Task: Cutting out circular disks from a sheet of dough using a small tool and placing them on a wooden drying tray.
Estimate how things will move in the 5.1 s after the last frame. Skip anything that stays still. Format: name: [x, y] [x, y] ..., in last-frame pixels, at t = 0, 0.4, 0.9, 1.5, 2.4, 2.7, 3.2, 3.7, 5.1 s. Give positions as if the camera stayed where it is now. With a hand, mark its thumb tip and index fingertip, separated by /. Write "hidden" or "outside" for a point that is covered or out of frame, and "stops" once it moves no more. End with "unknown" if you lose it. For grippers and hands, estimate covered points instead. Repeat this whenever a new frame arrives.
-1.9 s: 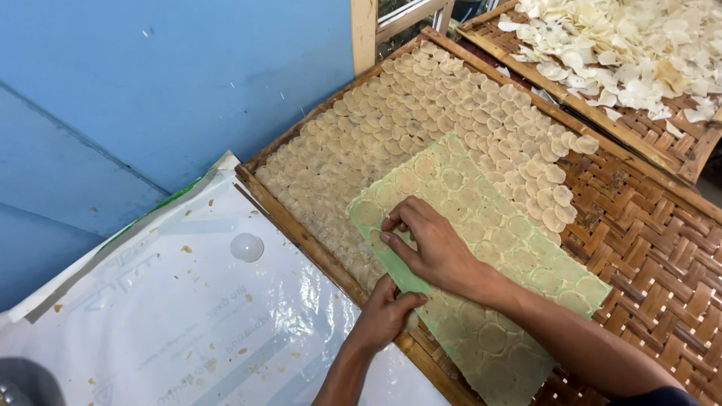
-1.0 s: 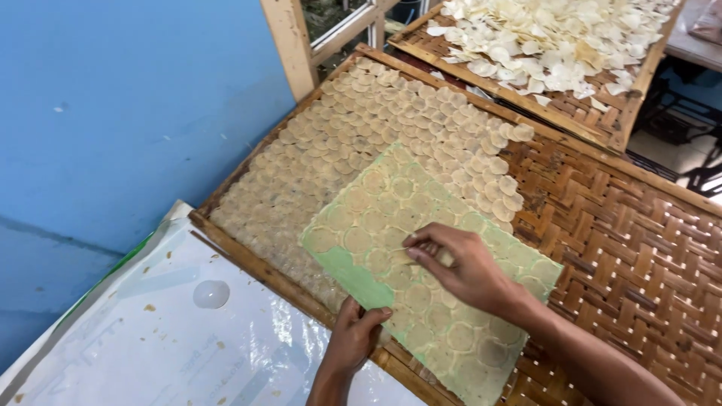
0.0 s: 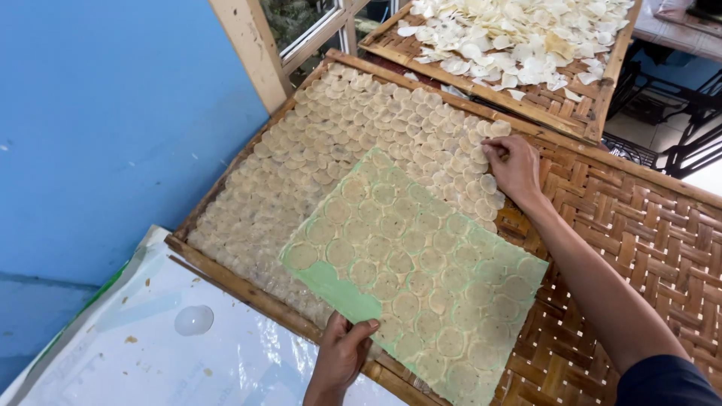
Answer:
green plastic sheet with dough circles: [414, 276] [411, 272] [419, 263] [423, 264] [424, 265] [426, 263] [424, 263] [424, 262] [412, 271]
round dough disk: [301, 256] [309, 253] [310, 251] [311, 249] [303, 253] [306, 254] [305, 255] [305, 254] [479, 187]
right hand: [485, 150]/[485, 145] [409, 199]/[406, 192] [315, 261]/[306, 250] [311, 256]/[310, 241] [322, 254]/[306, 231] [323, 259]/[310, 236] [317, 256]/[317, 248] [321, 259]/[323, 249] [475, 190]/[477, 189]

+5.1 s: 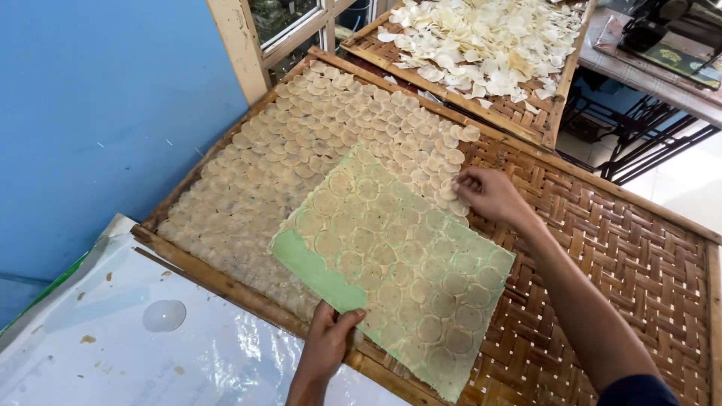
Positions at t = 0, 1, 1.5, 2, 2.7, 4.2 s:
green plastic sheet with dough circles: [393, 266] [396, 271] [406, 269] [410, 270] [408, 268] [404, 264]
round dough disk: [456, 186] [463, 139] hidden hidden hidden hidden
round dough disk: hidden hidden [334, 242] [338, 242] [339, 249] [409, 215]
right hand: [452, 189]/[454, 189] [460, 138]/[468, 146] [357, 230]/[351, 217] [335, 246]/[335, 238] [354, 247]/[355, 240] [414, 218]/[410, 213]

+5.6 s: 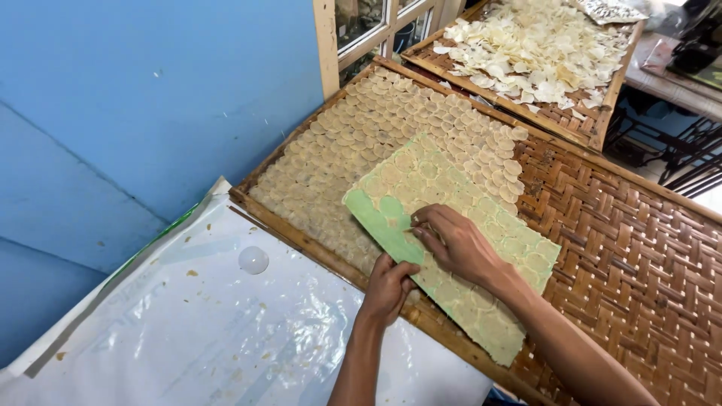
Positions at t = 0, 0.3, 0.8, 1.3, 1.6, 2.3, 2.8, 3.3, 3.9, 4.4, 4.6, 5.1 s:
green plastic sheet with dough circles: [451, 239] [459, 265] [465, 277] stops
round dough disk: [411, 229] [439, 240] [511, 227] [508, 184] [506, 170] [507, 163] [512, 158] [512, 151] [508, 158] hidden hidden hidden
left hand: [416, 271]/[414, 250] [420, 278]/[419, 257] [416, 283]/[420, 261] [414, 282]/[423, 267] [415, 282]/[423, 268] [416, 288]/[426, 273] [414, 291]/[424, 274] [412, 290]/[420, 273] [410, 292]/[419, 274] [412, 294]/[421, 274] [411, 296]/[421, 277] [412, 296]/[420, 280]
right hand: [418, 230]/[418, 227] [448, 240]/[446, 233] [519, 226]/[521, 219] [514, 183]/[515, 182] [510, 169]/[512, 168] [512, 163]/[513, 161] [518, 155]/[518, 154] [514, 154]/[514, 150] [514, 156]/[514, 152] [460, 210]/[455, 200] [451, 216]/[445, 206] [442, 214]/[443, 209]

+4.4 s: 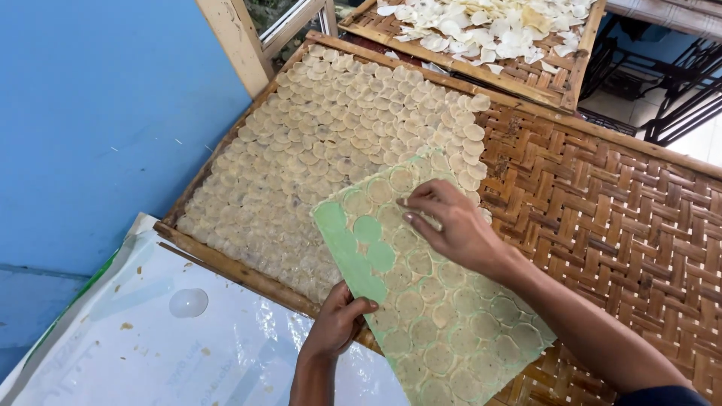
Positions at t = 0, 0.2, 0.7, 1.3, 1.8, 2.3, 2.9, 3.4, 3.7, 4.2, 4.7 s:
round dough disk: [390, 215] [389, 219] [388, 220] [389, 221] [390, 225] [425, 174] [481, 124] [471, 124] stops
right hand: [410, 213]/[404, 201] [399, 222]/[392, 211] [391, 219]/[392, 213] [393, 220]/[394, 211] [395, 227]/[398, 219] [437, 178]/[432, 169] [484, 125]/[487, 120] [443, 174]/[438, 168] [384, 217]/[377, 199] [363, 207]/[366, 201] [370, 216]/[368, 209]

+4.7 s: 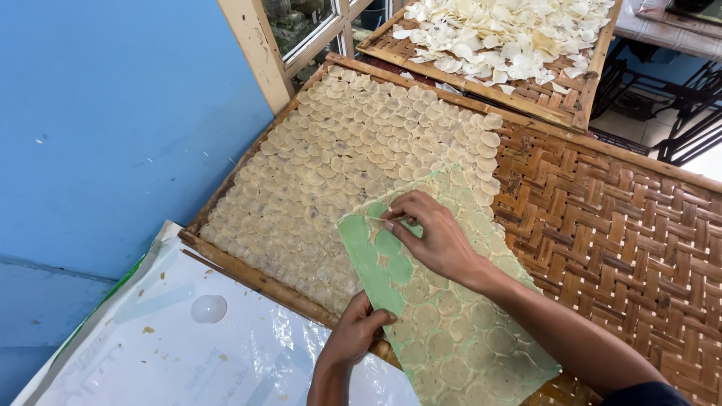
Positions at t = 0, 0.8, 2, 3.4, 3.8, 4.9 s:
round dough disk: [379, 219] [382, 273] [418, 223] hidden hidden hidden
left hand: [389, 319]/[400, 300] [391, 301]/[402, 293] [391, 301]/[398, 296] [390, 314]/[396, 303] stops
right hand: [389, 225]/[387, 218] [392, 272]/[388, 268] [427, 219]/[423, 216] [444, 179]/[441, 174] [403, 210]/[401, 202] [403, 208]/[407, 204]

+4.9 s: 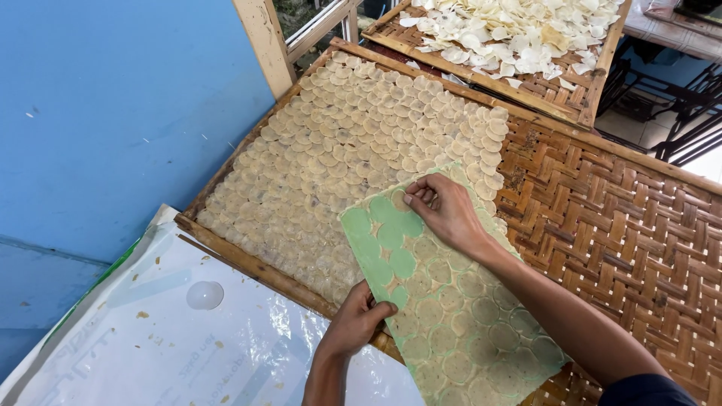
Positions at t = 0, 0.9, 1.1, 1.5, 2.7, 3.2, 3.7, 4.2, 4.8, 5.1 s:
round dough disk: [402, 201] [492, 147] [511, 129] [515, 116] stops
round dough disk: hidden [425, 247] [425, 246] [427, 249] [426, 249] [425, 248] [427, 249] [434, 245] [491, 180] [518, 138]
right hand: [407, 200]/[411, 196] [498, 146]/[501, 144] [520, 130]/[522, 128] [524, 116]/[526, 115] [433, 251]/[432, 241] [433, 252]/[432, 241] [433, 252]/[438, 246] [443, 250]/[442, 246] [499, 181]/[500, 176] [526, 137]/[528, 136]

